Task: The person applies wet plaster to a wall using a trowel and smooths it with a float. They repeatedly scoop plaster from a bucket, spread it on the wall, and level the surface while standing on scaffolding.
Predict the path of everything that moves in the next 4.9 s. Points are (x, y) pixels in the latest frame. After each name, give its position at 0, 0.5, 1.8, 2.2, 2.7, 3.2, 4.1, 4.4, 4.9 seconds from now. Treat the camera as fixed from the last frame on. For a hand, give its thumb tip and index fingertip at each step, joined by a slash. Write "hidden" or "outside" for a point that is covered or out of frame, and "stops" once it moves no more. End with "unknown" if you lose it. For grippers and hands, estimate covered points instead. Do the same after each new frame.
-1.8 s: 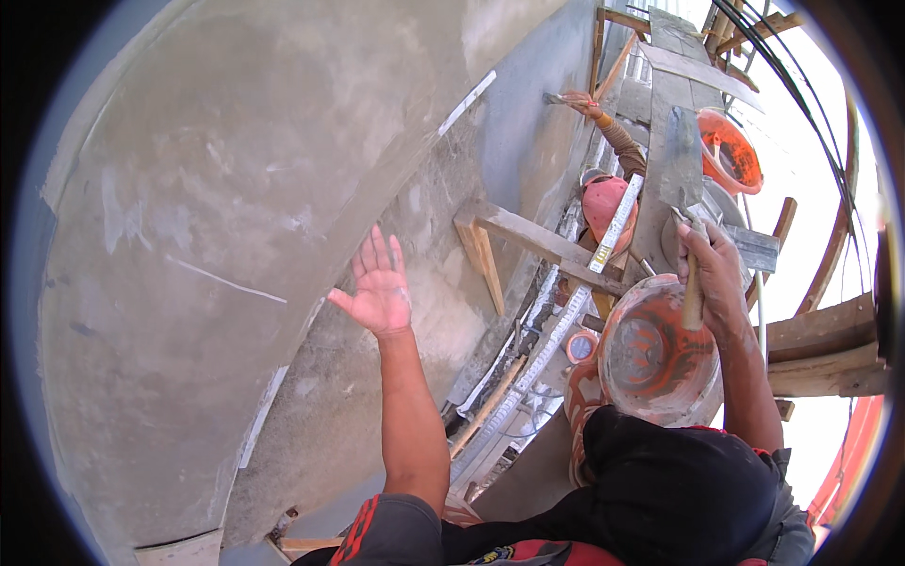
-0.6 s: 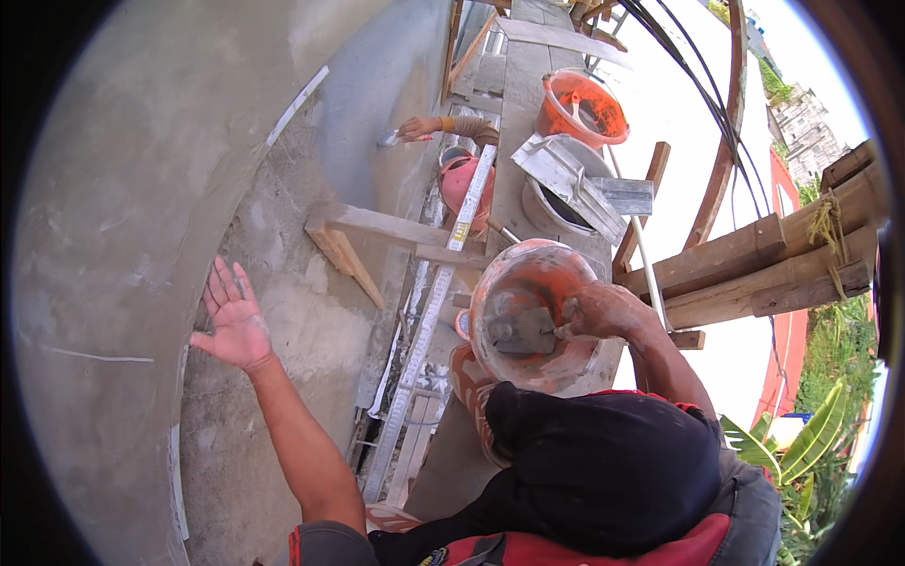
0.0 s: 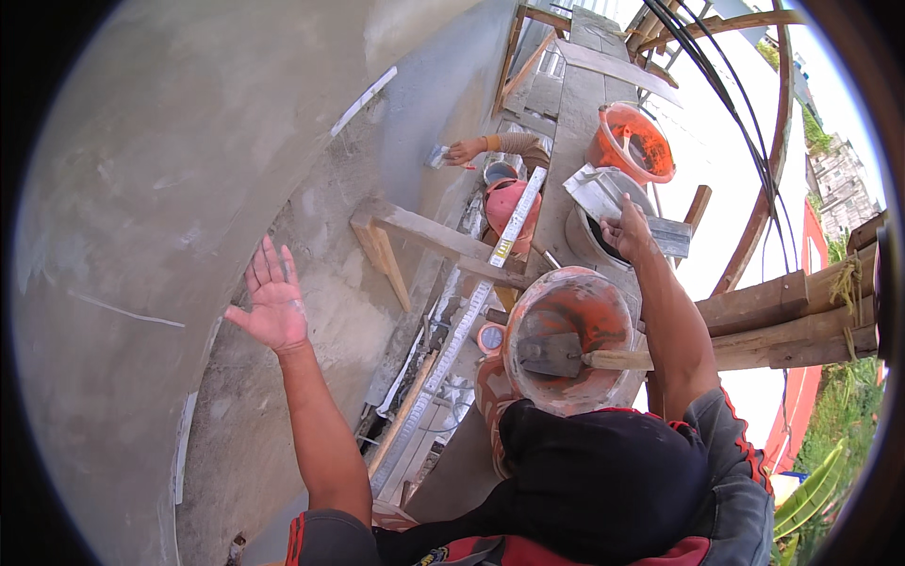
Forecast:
gray wooden float: (605, 201) (595, 195) (360, 163) (406, 165) (642, 121) (624, 175) (617, 186) stops
green-faced float with black handle: (665, 236) (665, 236) (665, 236) (665, 236) (665, 236) (665, 236) (683, 222) (711, 184) (453, 157)
right hand: (624, 193)/(622, 203) (595, 190)/(595, 192) (366, 202)/(370, 194) (388, 216)/(391, 210) (609, 159)/(610, 153) (585, 205)/(585, 201) (709, 220)/(705, 226) (741, 176)/(749, 184) (477, 130)/(486, 128)

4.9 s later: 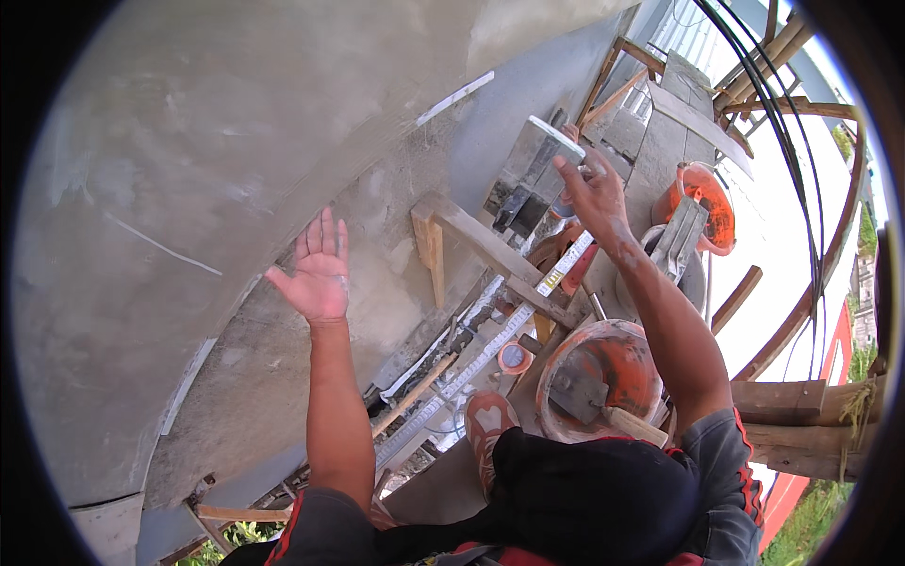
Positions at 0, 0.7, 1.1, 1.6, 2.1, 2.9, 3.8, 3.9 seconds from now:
green-faced float with black handle: (529, 178) (450, 169) (500, 178) (751, 276) (700, 258) (708, 254) stops
right hand: (559, 158)/(566, 156) (446, 145)/(463, 136) (522, 145)/(533, 149) (785, 257)/(788, 270) (741, 227)/(752, 239) (630, 267)/(637, 262) (536, 334)/(508, 326) (537, 333)/(510, 326)

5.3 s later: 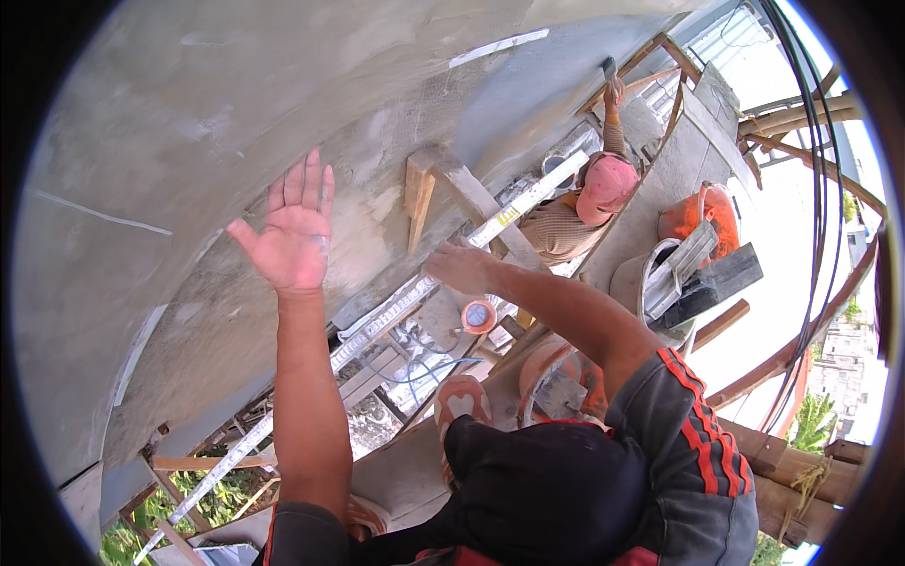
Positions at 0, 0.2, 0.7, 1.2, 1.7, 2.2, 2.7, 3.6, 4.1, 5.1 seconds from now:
green-faced float with black handle: (711, 284) (711, 284) (711, 284) (711, 284) (711, 284) (709, 283) (785, 288) (483, 122) (463, 124) (482, 122)
long aluminum straightedge: (361, 337) (350, 316) (300, 323) (282, 322) (357, 310) stops
right hand: (445, 279)/(433, 270) (418, 272)/(407, 264) (384, 258)/(369, 250) (354, 258)/(346, 251) (521, 198)/(522, 186) (731, 277)/(738, 286) (806, 289)/(810, 295) (499, 118)/(518, 103) (476, 113)/(497, 97) (502, 123)/(525, 112)

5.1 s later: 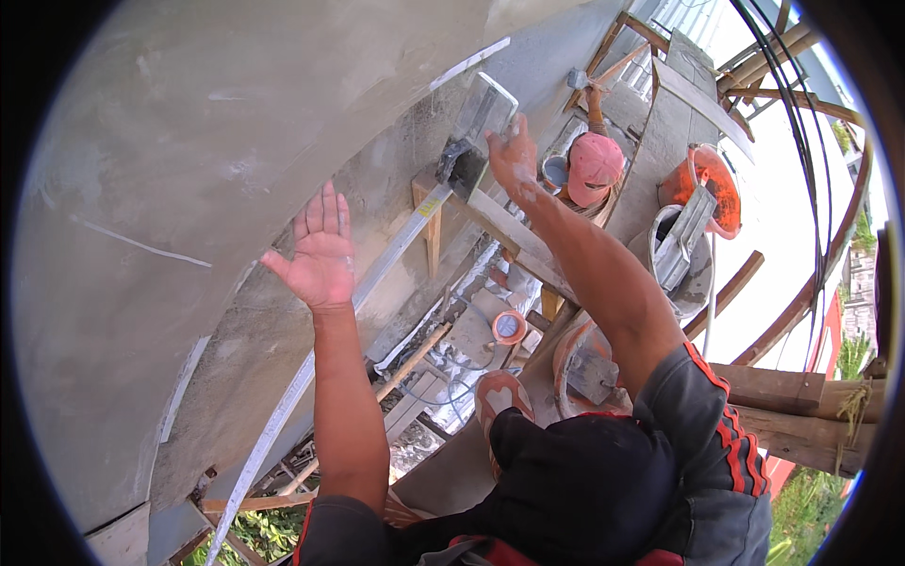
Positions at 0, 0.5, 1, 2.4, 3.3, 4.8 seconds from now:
green-faced float with black handle: (475, 134) (722, 167) (755, 266) (723, 251) (725, 269) (725, 269)
right hand: (493, 132)/(512, 118) (753, 157)/(763, 162) (770, 260)/(781, 268) (716, 257)/(729, 256) (755, 249)/(751, 255) (672, 214)/(670, 211)

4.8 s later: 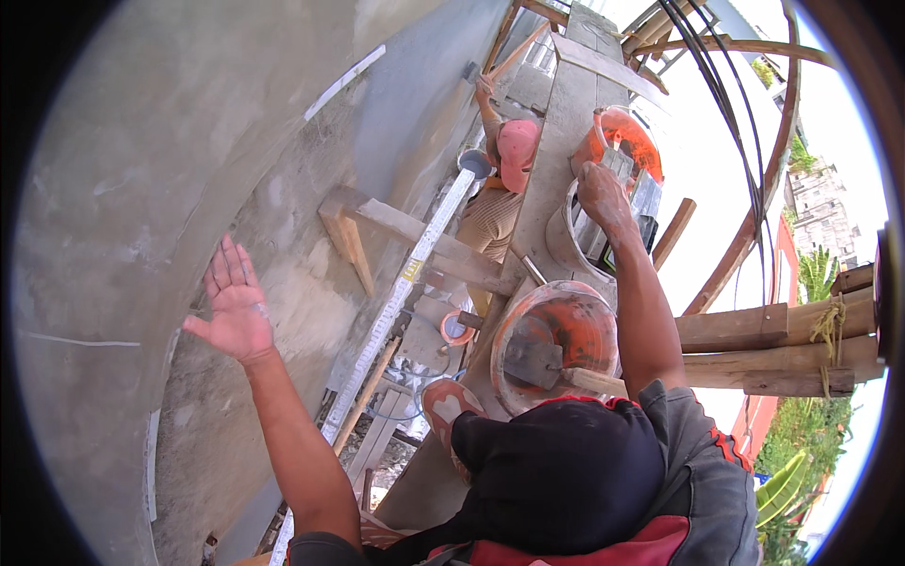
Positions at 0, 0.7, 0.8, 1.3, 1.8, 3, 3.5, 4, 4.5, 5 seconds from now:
gray wooden float: (611, 181) (611, 181) (622, 185) (607, 208) stops
green-faced float with black handle: (636, 226) (636, 226) (636, 226) (636, 226) (636, 226) (636, 226) (633, 233) (672, 218) (479, 128) (370, 148)
flat gray rectangular block: hidden hidden hidden (598, 201) (480, 182) (363, 215) (353, 205) stops
right hand: (572, 182)/(570, 180) (572, 215)/(573, 208) (573, 215)/(578, 203) (624, 188)/(640, 181) (515, 155)/(514, 133) (397, 211)/(404, 183) (640, 219)/(653, 232) (673, 217)/(686, 227) (477, 147)/(475, 137) (378, 172)/(370, 159)

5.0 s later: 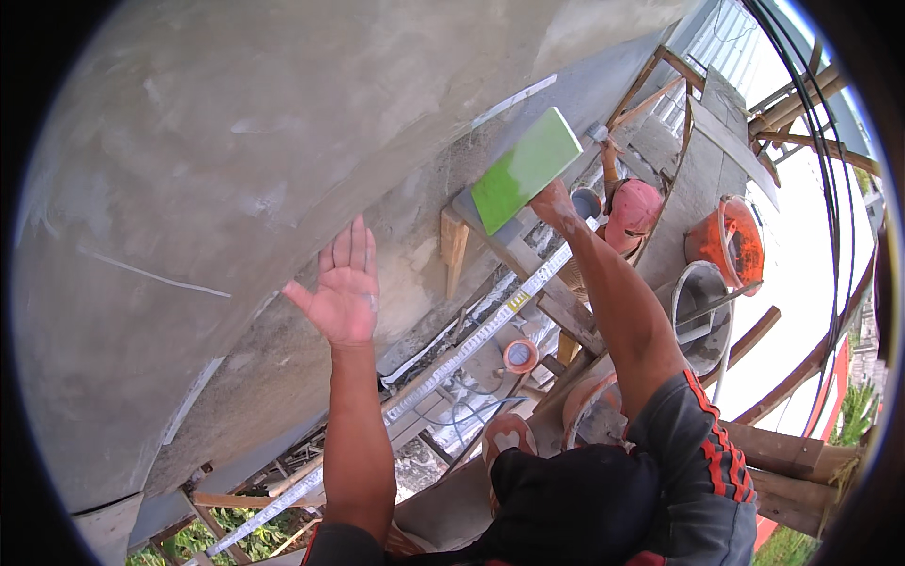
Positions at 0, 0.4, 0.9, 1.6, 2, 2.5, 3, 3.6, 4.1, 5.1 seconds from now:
green-faced float with black handle: (525, 170) (507, 162) (528, 154) (525, 152) stops
right hand: (519, 192)/(513, 176) (507, 191)/(501, 176) (527, 187)/(521, 174) (515, 168)/(509, 152) (522, 178)/(523, 152) (512, 155)/(517, 157) (509, 162)/(516, 155) (531, 105)/(537, 94) (525, 104)/(531, 91) (519, 113)/(527, 96)

